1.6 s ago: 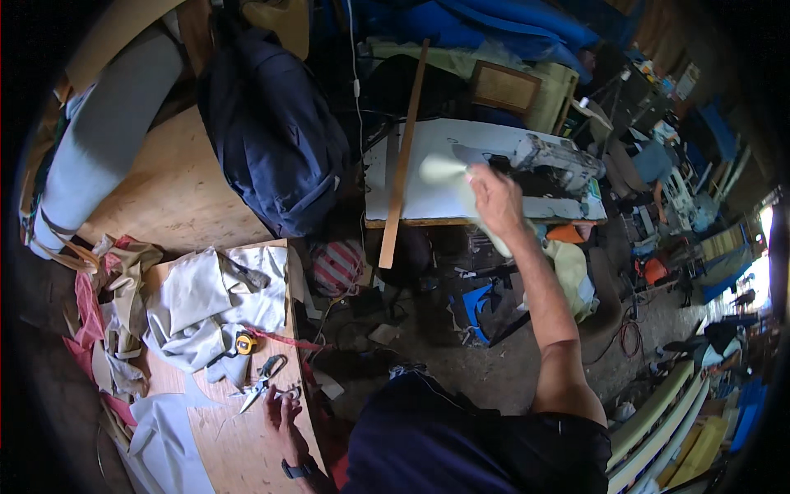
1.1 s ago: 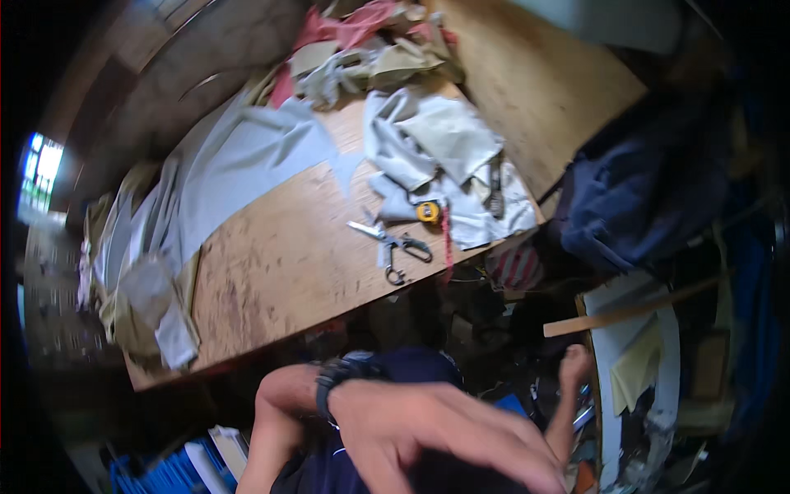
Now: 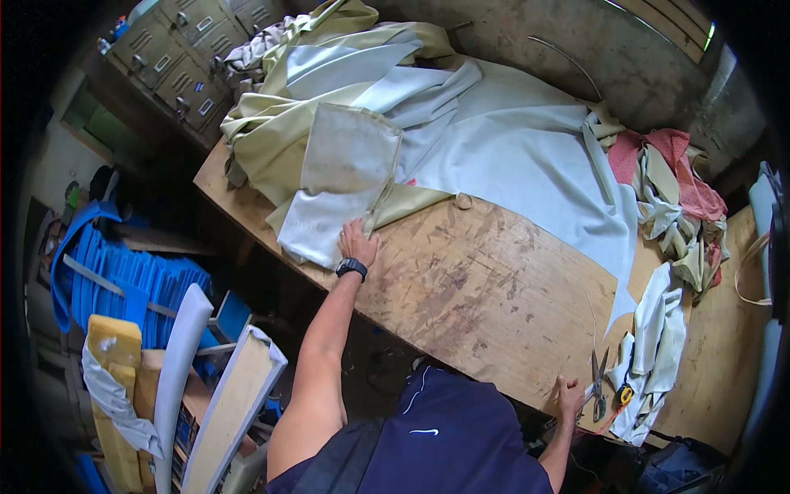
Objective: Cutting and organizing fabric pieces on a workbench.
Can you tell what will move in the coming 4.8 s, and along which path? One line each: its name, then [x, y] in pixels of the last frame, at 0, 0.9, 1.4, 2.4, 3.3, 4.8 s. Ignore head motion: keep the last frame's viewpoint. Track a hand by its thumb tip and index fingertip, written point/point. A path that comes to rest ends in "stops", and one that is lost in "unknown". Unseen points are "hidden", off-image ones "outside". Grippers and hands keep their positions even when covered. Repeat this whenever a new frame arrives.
stained white fabric strip: [339, 183] [507, 365] outside hidden hidden hidden
large white vinyl sheet with beige reverse: [506, 154] [506, 154] [506, 154] [509, 167] [496, 214] [503, 246]
left hand: [377, 238]/[363, 223] [490, 393]/[510, 372] [559, 485]/[574, 478] [403, 230]/[402, 216] [356, 266]/[357, 263] [445, 123]/[437, 117]
right hand: [560, 379]/[569, 389] [495, 430]/[526, 400] outside/[520, 492] [568, 337]/[566, 337] [573, 399]/[572, 396] [620, 229]/[626, 218]

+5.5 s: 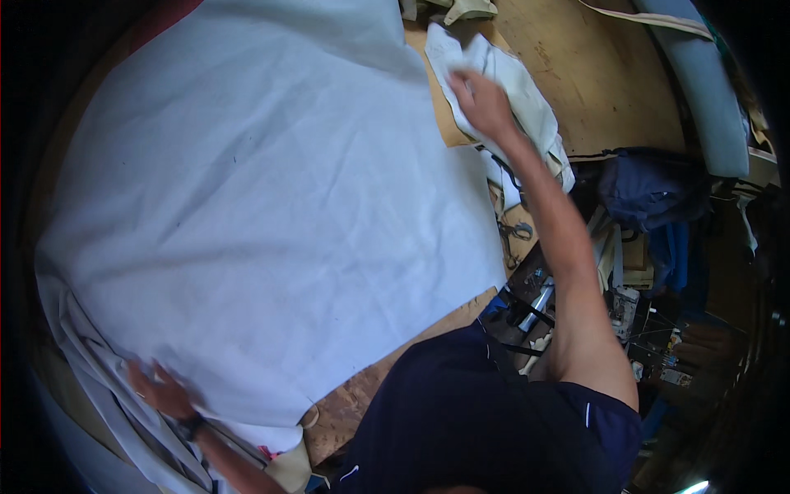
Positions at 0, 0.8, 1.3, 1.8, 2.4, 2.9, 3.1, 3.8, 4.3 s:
large white vinyl sheet with beige reverse: [272, 216] [241, 248] [239, 231] [231, 224] [210, 233] [231, 250] [255, 252] stops
left hand: [148, 368]/[132, 364] [189, 382]/[175, 393] [180, 399]/[173, 394] [219, 411]/[216, 408] [93, 344]/[84, 352] [107, 367]/[88, 375] [262, 415]/[242, 410] [339, 421]/[328, 413] [701, 375]/[708, 362]
right hand: [446, 82]/[450, 73] [464, 205]/[474, 189] [460, 201]/[468, 186] [460, 184]/[473, 166] [394, 94]/[406, 86] [386, 80]/[398, 69] [472, 188]/[474, 179] [489, 272]/[490, 258] [518, 168]/[514, 165]

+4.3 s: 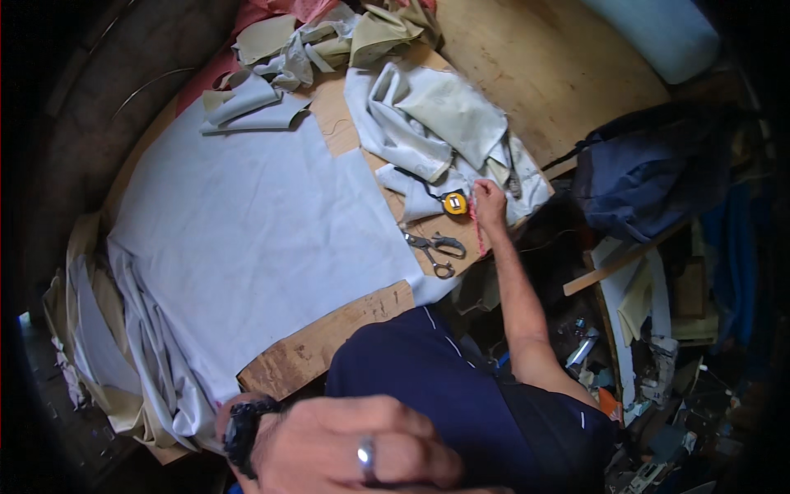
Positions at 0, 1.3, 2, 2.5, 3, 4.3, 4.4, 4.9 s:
worn off-white square fabric panel: [426, 117] [388, 188] [283, 184] [203, 272] [288, 255] [293, 254] [292, 252] [273, 296]
left hand: outside [356, 294]/[323, 264] [246, 226]/[234, 215] [178, 293]/[152, 272] [318, 327]/[300, 320] [281, 348]/[279, 350] [288, 346]/[290, 349] [174, 334]/[171, 335]
right hand: [475, 186]/[474, 184] [431, 248]/[436, 231] [395, 212]/[398, 201] [362, 182]/[337, 193] [359, 205]/[344, 223] [392, 239]/[399, 232] [390, 251]/[397, 251] [346, 334]/[354, 335]

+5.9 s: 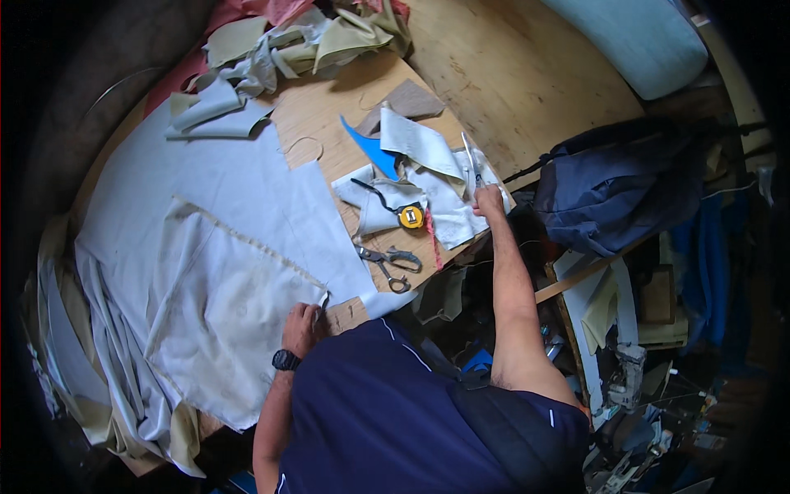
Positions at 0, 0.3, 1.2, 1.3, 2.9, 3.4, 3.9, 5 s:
worn off-white square fabric panel: [232, 309] [232, 305] [231, 310] [231, 306] [90, 276] [229, 270] [241, 256] [241, 256]
long thin knife: [472, 163] [453, 161] [374, 169] [439, 101] [193, 68] [345, 224] [331, 234] [338, 205]
small pale fabric offcut: [420, 144] [420, 144] [410, 142] [429, 108] [399, 150] stops
right hand: [474, 191]/[481, 192] [456, 187]/[465, 182] [405, 190]/[411, 180] [462, 133]/[472, 124] [199, 12]/[194, 9] [340, 254]/[343, 250] [343, 258]/[355, 241] [401, 336]/[398, 340]

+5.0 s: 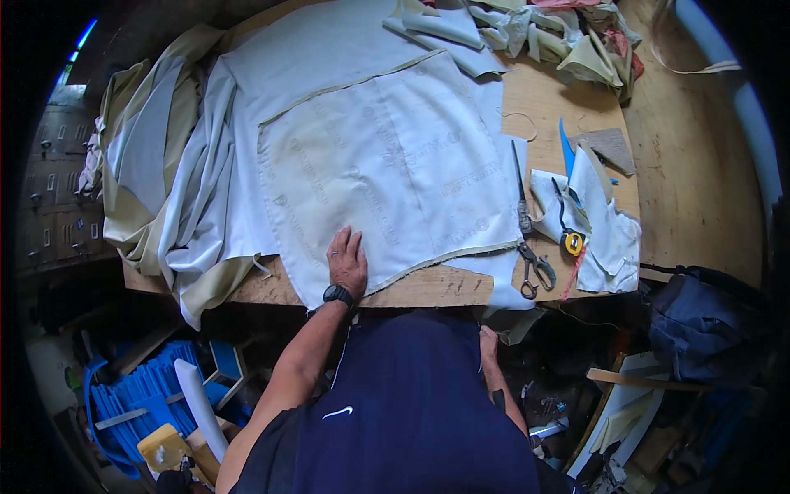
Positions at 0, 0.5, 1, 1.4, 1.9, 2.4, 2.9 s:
navy blue backpack: [713, 331] [713, 331] [713, 331] [713, 331] [713, 331] [718, 328] [708, 299]
left hand: [357, 254]/[355, 235] [350, 250]/[340, 232] [353, 242]/[341, 221] [348, 238]/[342, 216] [521, 237]/[526, 223] [675, 350]/[680, 349] [676, 283]/[679, 280]
right hand: [475, 329]/[471, 331] [474, 328]/[470, 320] [467, 332]/[464, 324] [465, 370]/[462, 366] [588, 389]/[591, 385] [659, 377]/[660, 372] [662, 360]/[663, 355]

